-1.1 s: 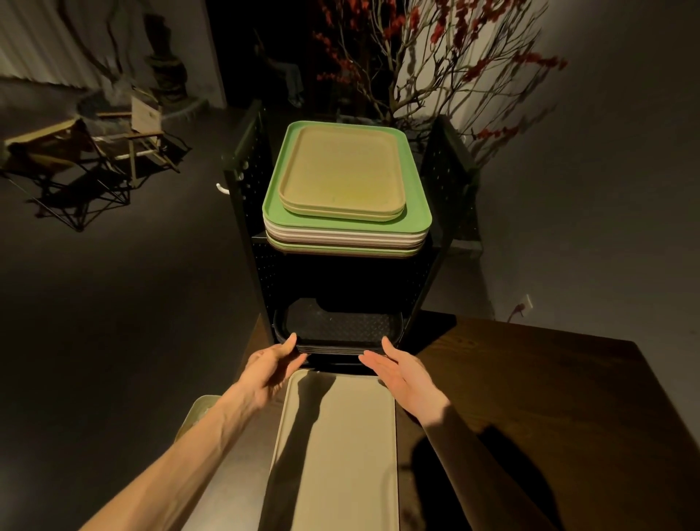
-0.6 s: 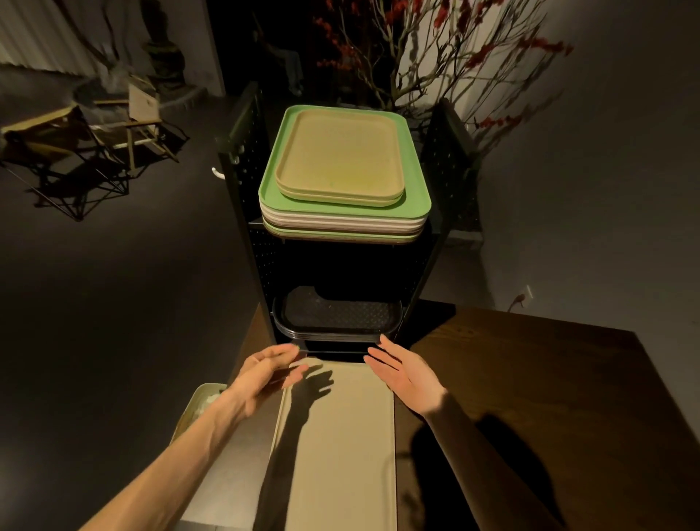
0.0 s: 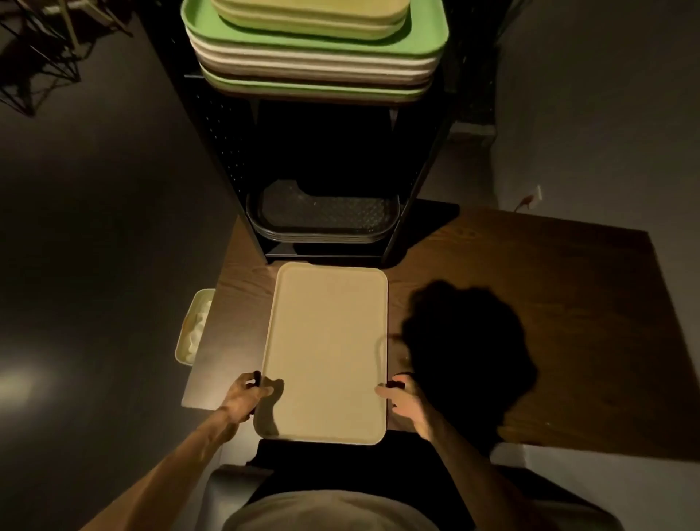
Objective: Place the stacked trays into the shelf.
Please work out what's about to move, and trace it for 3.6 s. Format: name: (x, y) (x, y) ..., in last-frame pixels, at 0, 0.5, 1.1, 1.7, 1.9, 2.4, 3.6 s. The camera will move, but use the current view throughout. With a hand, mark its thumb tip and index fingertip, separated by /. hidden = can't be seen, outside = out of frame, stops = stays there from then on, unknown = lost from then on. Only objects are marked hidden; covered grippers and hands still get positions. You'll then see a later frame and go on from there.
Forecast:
stack of beige rectangular trays: (326, 350) (332, 355) (333, 356) (329, 316) (323, 305) (325, 292) (322, 261)
left hand: (271, 392)/(262, 382) (270, 387)/(269, 397) (266, 396)/(265, 399) (269, 355)/(267, 354) (263, 356)/(257, 352) (262, 365)/(272, 355) (274, 292)/(278, 286)
right hand: (373, 391)/(386, 389) (390, 397)/(383, 393) (409, 372)/(416, 373) (400, 338)/(389, 341) (384, 331)/(390, 327) (369, 357)/(364, 346) (374, 292)/(363, 282)

